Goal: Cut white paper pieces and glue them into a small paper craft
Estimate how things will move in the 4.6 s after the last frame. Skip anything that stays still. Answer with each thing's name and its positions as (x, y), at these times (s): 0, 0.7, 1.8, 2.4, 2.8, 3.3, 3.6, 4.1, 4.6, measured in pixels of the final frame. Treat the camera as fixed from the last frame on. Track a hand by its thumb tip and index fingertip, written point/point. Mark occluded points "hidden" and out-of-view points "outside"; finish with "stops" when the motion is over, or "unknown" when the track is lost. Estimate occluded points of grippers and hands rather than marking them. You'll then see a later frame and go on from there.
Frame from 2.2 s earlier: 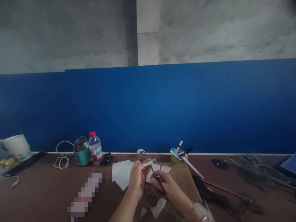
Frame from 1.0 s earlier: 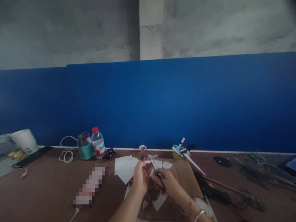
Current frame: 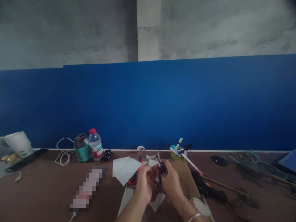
black-handled scissors: (160, 164) (163, 164) (163, 166) (162, 165) (160, 165) (154, 170) stops
small white paper strip: (154, 168) (150, 173) (148, 166) (155, 169) (153, 164) stops
left hand: (152, 167)/(152, 167) (153, 176)/(150, 183) (149, 166)/(150, 171) (155, 167)/(155, 172) (151, 163)/(151, 168) (150, 161)/(149, 165) stops
right hand: (160, 171)/(158, 165) (158, 169)/(159, 164) (158, 170)/(158, 167) (156, 169)/(158, 165) (154, 168)/(156, 163) (147, 176)/(149, 172) (147, 176)/(148, 173) (148, 175)/(148, 173) (147, 175)/(149, 175)

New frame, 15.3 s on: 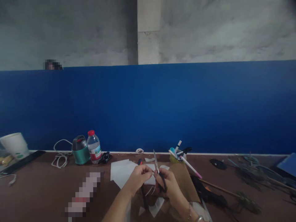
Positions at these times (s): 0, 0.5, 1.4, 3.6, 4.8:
black-handled scissors: (158, 171) (155, 171) (152, 175) (161, 169) (161, 168)
small white paper strip: (153, 173) (152, 167) (151, 167) (155, 173) (155, 172)
left hand: (153, 174)/(152, 175) (151, 167)/(149, 170) (150, 166)/(148, 171) (155, 174)/(153, 175) (156, 170)/(153, 175)
right hand: (151, 172)/(155, 178) (148, 179)/(150, 176) (146, 181)/(149, 180) (152, 170)/(157, 177) (154, 169)/(157, 177)

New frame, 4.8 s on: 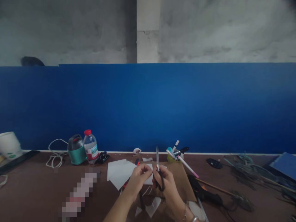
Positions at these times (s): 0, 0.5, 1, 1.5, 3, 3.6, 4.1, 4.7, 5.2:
black-handled scissors: (158, 168) (151, 174) (150, 175) (151, 175) (166, 163) (167, 163) (169, 162) (162, 166) (160, 168)
small white paper strip: (153, 171) (149, 167) (149, 167) (149, 167) (142, 170) hidden hidden hidden hidden
left hand: (154, 170)/(151, 175) (149, 166)/(146, 171) (148, 167)/(146, 171) (148, 167)/(146, 171) (144, 172)/(146, 175) (145, 174)/(148, 176) (164, 189)/(166, 190) (150, 174)/(155, 177) (153, 172)/(153, 176)
right hand: (151, 169)/(154, 177) (145, 181)/(148, 180) (145, 182)/(146, 180) (146, 182)/(147, 181) (160, 164)/(161, 166) (161, 163)/(162, 166) (162, 162)/(164, 164) (155, 170)/(157, 169) (154, 174)/(156, 169)

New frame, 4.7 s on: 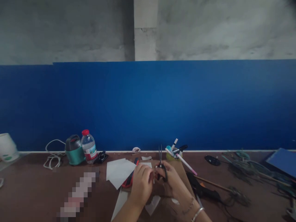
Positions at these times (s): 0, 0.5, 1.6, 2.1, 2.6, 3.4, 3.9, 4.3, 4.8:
black-handled scissors: (161, 165) (159, 166) (152, 171) stops
small white paper piece: (154, 175) (154, 171) (149, 163) (149, 162) (149, 162) stops
left hand: (150, 172)/(155, 175) (152, 171)/(152, 175) (148, 163)/(148, 168) (149, 163)/(148, 168) (148, 162)/(148, 167) (149, 164)/(146, 168) stops
right hand: (154, 169)/(156, 168) (154, 172)/(156, 167) (147, 178)/(149, 176) (147, 177)/(149, 177) (146, 177)/(149, 178) stops

